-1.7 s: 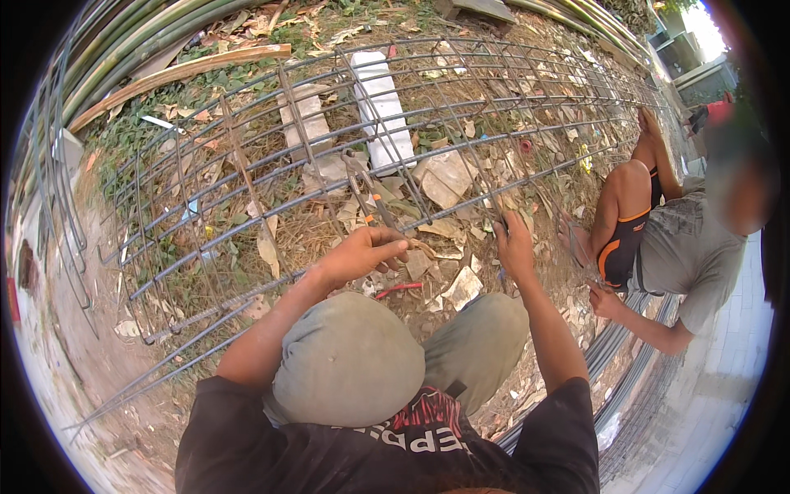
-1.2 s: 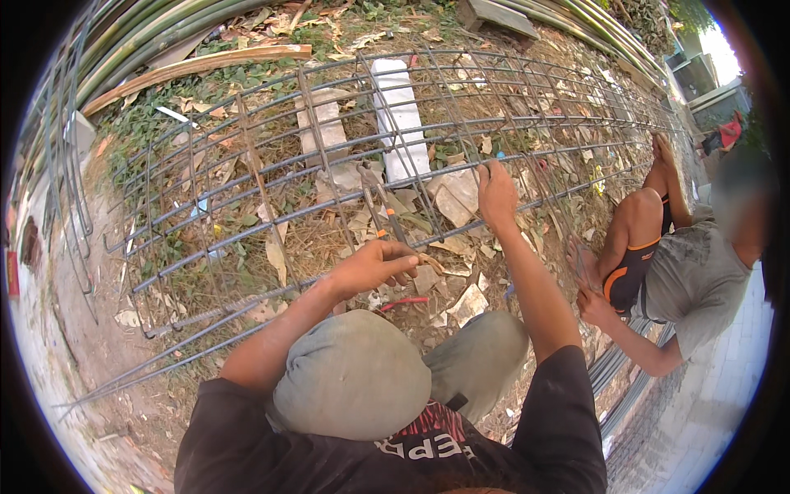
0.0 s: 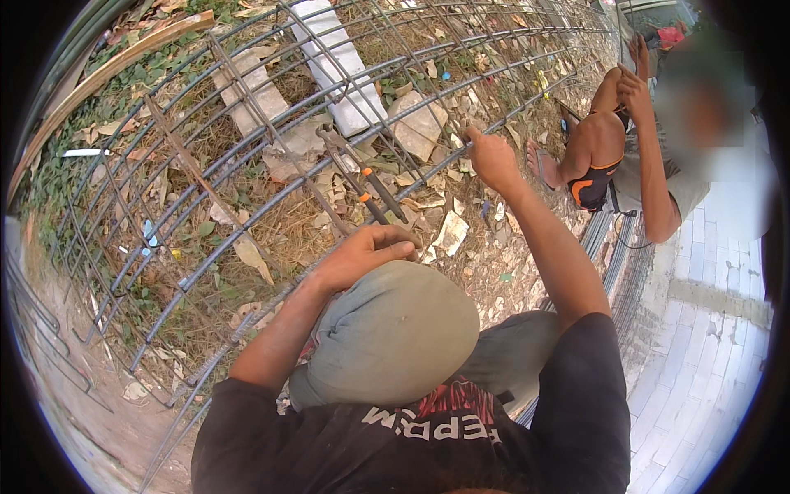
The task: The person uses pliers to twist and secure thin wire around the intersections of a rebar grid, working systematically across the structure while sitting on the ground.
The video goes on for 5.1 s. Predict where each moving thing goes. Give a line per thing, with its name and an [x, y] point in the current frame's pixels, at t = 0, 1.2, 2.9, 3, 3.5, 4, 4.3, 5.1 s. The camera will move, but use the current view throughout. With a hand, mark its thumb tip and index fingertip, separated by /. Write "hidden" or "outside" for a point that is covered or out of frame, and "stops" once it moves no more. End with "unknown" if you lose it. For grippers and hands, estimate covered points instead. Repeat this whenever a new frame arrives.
left hand: [412, 248]/[419, 247] [341, 300]/[340, 290] [565, 317]/[549, 304] [563, 317]/[547, 303] [550, 291]/[536, 278] [540, 284]/[525, 271] [540, 291]/[530, 269] [532, 296]/[527, 266]
right hand: [472, 150]/[471, 139] outside [611, 29]/[606, 28] [601, 44]/[597, 44] [590, 59]/[592, 59] unknown

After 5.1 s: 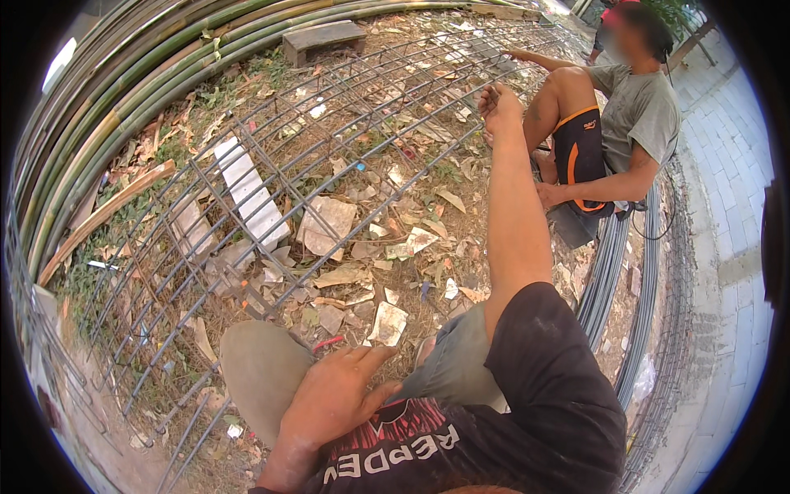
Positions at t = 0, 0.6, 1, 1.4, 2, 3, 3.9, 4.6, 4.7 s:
right hand: [496, 84]/[491, 86] [480, 83]/[480, 83] [474, 84]/[472, 84] [471, 85]/[468, 85] [475, 84]/[467, 90] [487, 86]/[479, 91] [511, 82]/[492, 103] [445, 77]/[438, 98] [442, 78]/[435, 97]

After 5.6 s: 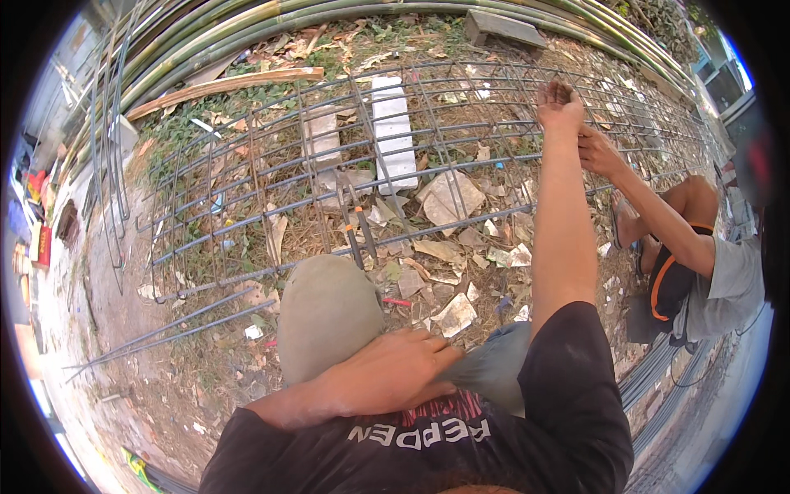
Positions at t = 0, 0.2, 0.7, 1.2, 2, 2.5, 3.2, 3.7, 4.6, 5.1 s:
thin tie wire: [558, 91] [562, 64] [337, 90] [307, 186] [397, 264] [576, 250] [454, 235] [377, 185] [386, 203] [426, 205]
left hand: [454, 390]/[460, 353] [453, 385]/[461, 349] [261, 110]/[286, 102] [264, 109]/[282, 112] [253, 161]/[256, 170] [236, 160]/[222, 172] [340, 143]/[361, 150] [307, 138]/[334, 150] [239, 109]/[256, 107] [278, 89]/[303, 82]
right hand: [578, 93]/[567, 86] [579, 66]/[570, 60] [346, 79]/[338, 97] [297, 194]/[299, 193] [406, 267]/[409, 265] [584, 253]/[578, 256] [466, 240]/[460, 245] [385, 184]/[380, 196] [406, 201]/[395, 195] [432, 220]/[431, 206]

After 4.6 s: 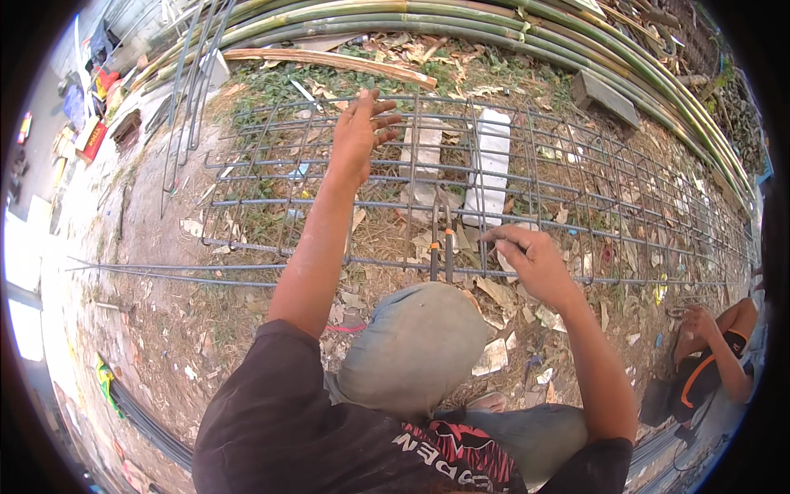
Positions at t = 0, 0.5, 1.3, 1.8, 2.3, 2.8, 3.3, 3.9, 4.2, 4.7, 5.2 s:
thin tie wire: [484, 237] [513, 250] [571, 326] [534, 277] [530, 272] [534, 270] [532, 270] [528, 283] [524, 288] [527, 280] [526, 277]
left hand: [368, 93]/[380, 97] [419, 91]/[442, 94] [542, 235]/[535, 232] [516, 221]/[499, 220] [538, 204]/[505, 207] [539, 199]/[512, 205] [533, 266]/[517, 263] [532, 268]/[517, 266] [534, 268]/[520, 269] [529, 275]/[512, 271] [529, 274]/[516, 273]
right hand: [503, 242]/[493, 233] [516, 266]/[514, 252] [570, 326]/[561, 330] [528, 281]/[543, 271] [529, 275]/[535, 268] [529, 273]/[536, 267] [526, 275]/[533, 267] [530, 307]/[531, 298] [525, 309]/[523, 302] [527, 297]/[526, 291] [523, 286]/[528, 286]

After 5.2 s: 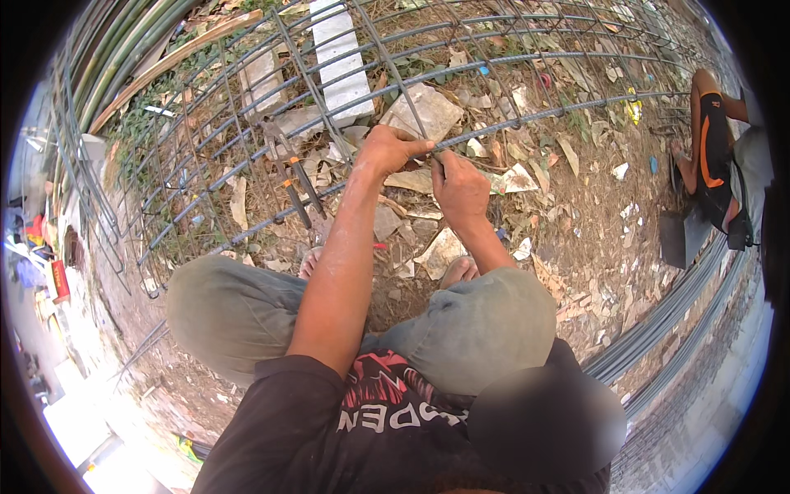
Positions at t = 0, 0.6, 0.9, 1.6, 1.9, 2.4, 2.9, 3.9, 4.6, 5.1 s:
thin tie wire: [433, 152] [438, 154] [438, 144] [439, 137] [441, 134] [451, 148] [453, 145] [444, 143] [414, 137] [419, 143]
right hand: [435, 163]/[441, 161] [440, 167]/[443, 165] [451, 153]/[453, 149] [445, 131]/[447, 128] [445, 130]/[444, 127] [453, 171]/[459, 146] [459, 179]/[469, 147] [467, 134]/[470, 130] [417, 119]/[417, 108] [425, 121]/[424, 111]

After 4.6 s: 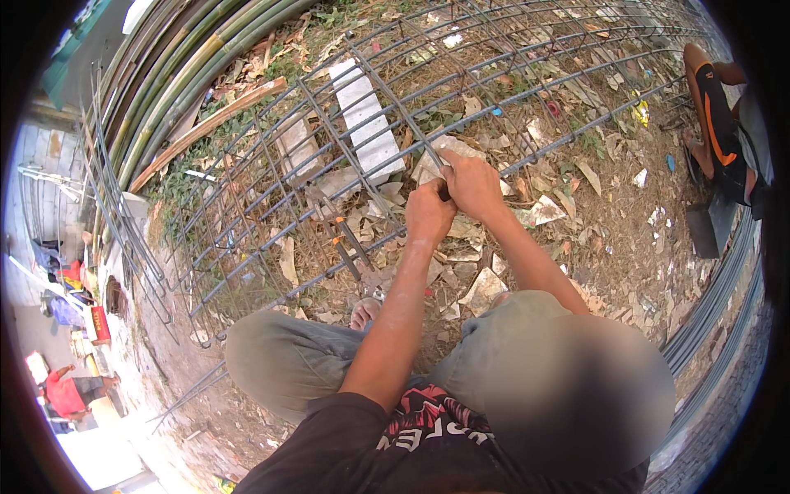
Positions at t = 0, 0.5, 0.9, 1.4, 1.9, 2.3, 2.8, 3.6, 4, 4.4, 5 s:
thin tie wire: [444, 186] [450, 191] [473, 197] [472, 191] [477, 199] [480, 213] [459, 195] [466, 193] [480, 199] [476, 195] [470, 188]
left hand: [456, 198]/[450, 197] [461, 196]/[455, 194] [472, 194]/[459, 197] [475, 200]/[460, 196] [474, 199]/[458, 200] [472, 201]/[456, 196] [454, 194]/[447, 191] [459, 160]/[451, 171] [461, 166]/[444, 179] [466, 188]/[460, 197] [469, 191]/[465, 196]
right hand: [445, 169]/[443, 159] [452, 170]/[450, 160] [485, 214]/[489, 204] [482, 188]/[486, 191] [497, 211]/[496, 205] [500, 229]/[492, 247] [464, 185]/[462, 198] [467, 182]/[465, 197] [499, 215]/[499, 209] [487, 209]/[488, 201] [477, 185]/[479, 182]

